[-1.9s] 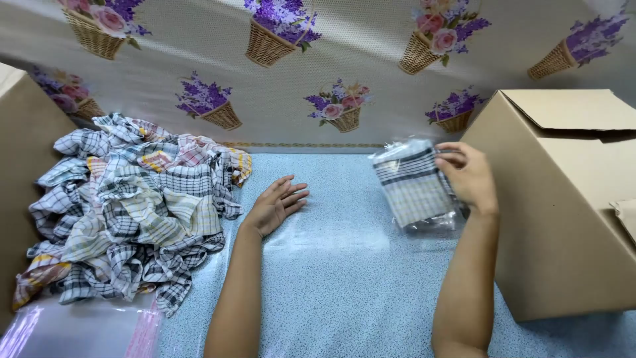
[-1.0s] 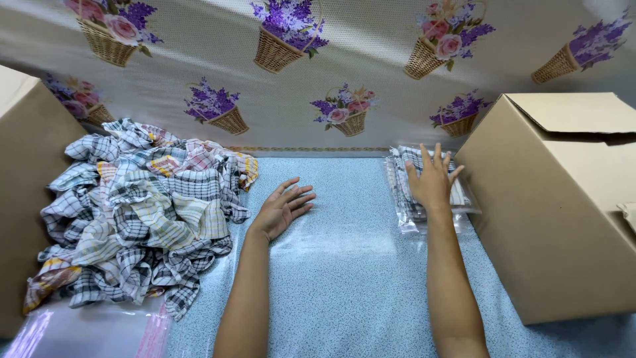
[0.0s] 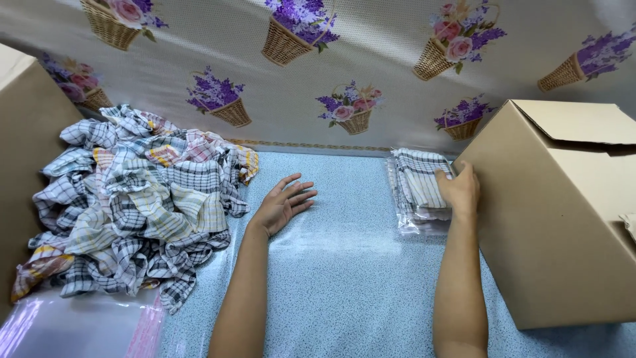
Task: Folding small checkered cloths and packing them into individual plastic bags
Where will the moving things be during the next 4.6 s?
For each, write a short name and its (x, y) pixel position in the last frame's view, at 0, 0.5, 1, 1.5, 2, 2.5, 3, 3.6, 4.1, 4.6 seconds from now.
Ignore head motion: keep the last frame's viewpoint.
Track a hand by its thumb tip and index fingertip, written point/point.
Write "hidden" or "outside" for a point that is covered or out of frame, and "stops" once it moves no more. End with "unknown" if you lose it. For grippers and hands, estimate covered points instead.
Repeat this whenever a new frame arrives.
folded checkered cloth in a clear bag: (425, 180) (415, 180) (391, 180) (406, 180) (408, 175) (413, 182) stops
stack of bagged cloths: (424, 199) (411, 201) (390, 199) (405, 201) (404, 199) (409, 204) stops
white striped cloth with dark checkered borders: (197, 194) (197, 194) (197, 194) (197, 194) (197, 194) (197, 194) (194, 199) (130, 108) (310, 183) (343, 191)
left hand: (299, 183)/(301, 177) (299, 183)/(303, 176) (349, 193)/(339, 182) (395, 201)/(374, 184) (400, 200)/(381, 176) (357, 179)/(345, 166) (205, 207)/(195, 185) (117, 104)/(110, 100) (290, 161)/(290, 158) (317, 179)/(317, 165)
right hand: (440, 172)/(461, 164) (420, 176)/(445, 171) (401, 175)/(424, 171) (410, 172)/(433, 167) (413, 171)/(436, 166) (404, 153)/(421, 139) (287, 224)/(288, 205) (286, 222)/(288, 205) (329, 184)/(334, 152) (356, 177)/(358, 159)

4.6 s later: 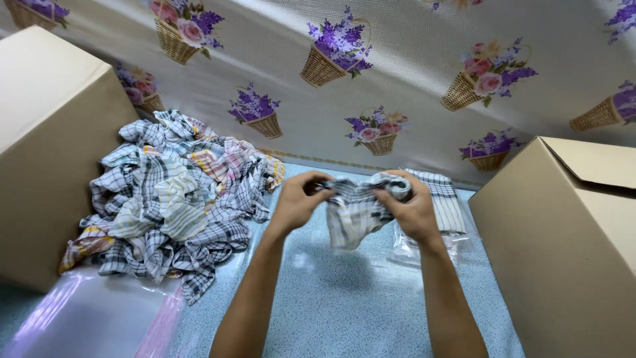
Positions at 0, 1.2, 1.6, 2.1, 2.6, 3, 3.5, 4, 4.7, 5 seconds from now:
white striped cloth with dark checkered borders: (358, 207) (331, 178) (322, 212) (321, 209) (361, 196) (343, 186) (332, 204) (327, 218) (325, 220) (324, 237)
left hand: (334, 193)/(336, 180) (229, 167)/(229, 162) (253, 175)/(246, 156) (347, 211)/(351, 193) (292, 178)/(298, 167) (273, 178)/(283, 159) (273, 193)/(268, 213) (336, 217)/(330, 194) (301, 195)/(302, 193) (311, 202)/(303, 199)
right hand: (372, 195)/(375, 178) (438, 171)/(432, 163) (398, 201)/(387, 201) (388, 180)/(391, 172) (448, 171)/(438, 170) (410, 176)/(407, 176) (382, 233)/(376, 239) (385, 214)/(398, 184) (347, 222)/(352, 198) (357, 218)/(365, 194)

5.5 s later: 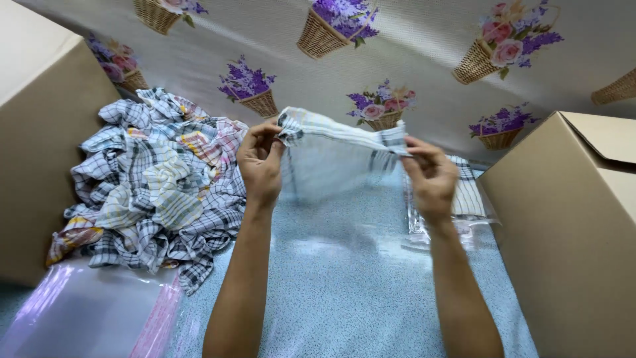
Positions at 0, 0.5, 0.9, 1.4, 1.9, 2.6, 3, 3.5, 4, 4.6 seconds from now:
white striped cloth with dark checkered borders: (338, 157) (341, 209) (343, 220) (334, 194) (333, 189) (336, 191) (332, 200) (334, 155) (340, 206) (328, 204)
left hand: (281, 137)/(281, 131) (302, 217)/(306, 196) (333, 204)/(332, 189) (330, 189)/(320, 169) (331, 186)/(307, 167) (335, 191)/(304, 167) (300, 184)/(287, 172) (283, 130)/(282, 126) (305, 207)/(294, 203) (279, 167)/(270, 161)
right hand: (401, 157)/(404, 153) (374, 224)/(379, 228) (365, 217)/(367, 210) (343, 199)/(327, 178) (328, 200)/(350, 181) (345, 197)/(361, 178) (379, 186)/(379, 174) (400, 158)/(397, 156) (383, 192)/(385, 189) (367, 190)/(372, 186)

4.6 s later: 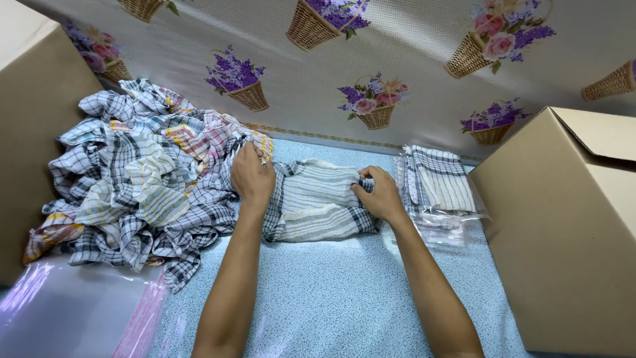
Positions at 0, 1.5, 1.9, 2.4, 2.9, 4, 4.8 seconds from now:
white striped cloth with dark checkered borders: (318, 201) (319, 206) (322, 213) stops
left hand: (268, 164)/(259, 158) (316, 182)/(294, 159) (316, 186)/(303, 162) (317, 196)/(303, 166) (313, 183)/(303, 161) (322, 184)/(313, 166) unknown
right hand: (357, 187)/(362, 183) (342, 275)/(336, 258) (339, 213)/(335, 200) (300, 266)/(296, 265) (292, 245)/(288, 240) (317, 208)/(324, 185) (331, 201)/(346, 183)

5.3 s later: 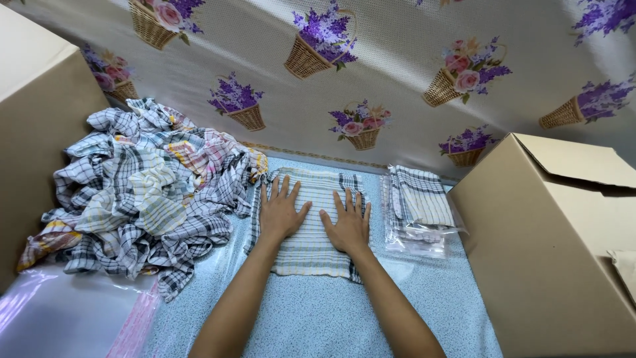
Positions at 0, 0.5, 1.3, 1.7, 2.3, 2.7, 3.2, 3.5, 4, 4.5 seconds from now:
white striped cloth with dark checkered borders: (310, 222) (310, 218) (315, 194) (337, 218) (313, 221) (319, 217) (314, 215) (320, 222) stops
left hand: (312, 200)/(298, 184) (305, 199)/(291, 175) (319, 215)/(319, 200) (310, 202)/(320, 200) (276, 182)/(278, 180) (294, 197)/(297, 190) (306, 226)/(278, 175) (288, 197)/(285, 176) (289, 195)/(282, 180) (304, 198)/(302, 197)
right hand: (320, 210)/(334, 195) (304, 226)/(316, 223) (351, 194)/(349, 186) (384, 237)/(371, 220) (364, 203)/(370, 178) (358, 197)/(361, 169) (343, 252)/(335, 217) (351, 211)/(353, 195) (330, 230)/(323, 210) (334, 240)/(326, 210)

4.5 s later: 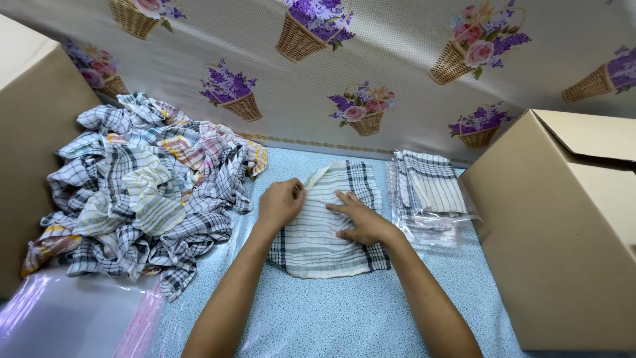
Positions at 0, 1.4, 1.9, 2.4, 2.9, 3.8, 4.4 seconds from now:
white striped cloth with dark checkered borders: (324, 222) (325, 222) (325, 221) (326, 218) (326, 175) (337, 197) (335, 200)
left hand: (304, 194)/(303, 192) (284, 182)/(282, 173) (278, 212)/(274, 200) (273, 203)/(276, 202) (253, 146)/(259, 141) (311, 183)/(310, 168) (313, 206)/(311, 176)
right hand: (336, 237)/(327, 206) (353, 205)/(351, 186) (384, 214)/(377, 208) (378, 210)/(374, 211) (400, 170)/(399, 167) (295, 223)/(317, 189) (334, 203)/(334, 185)

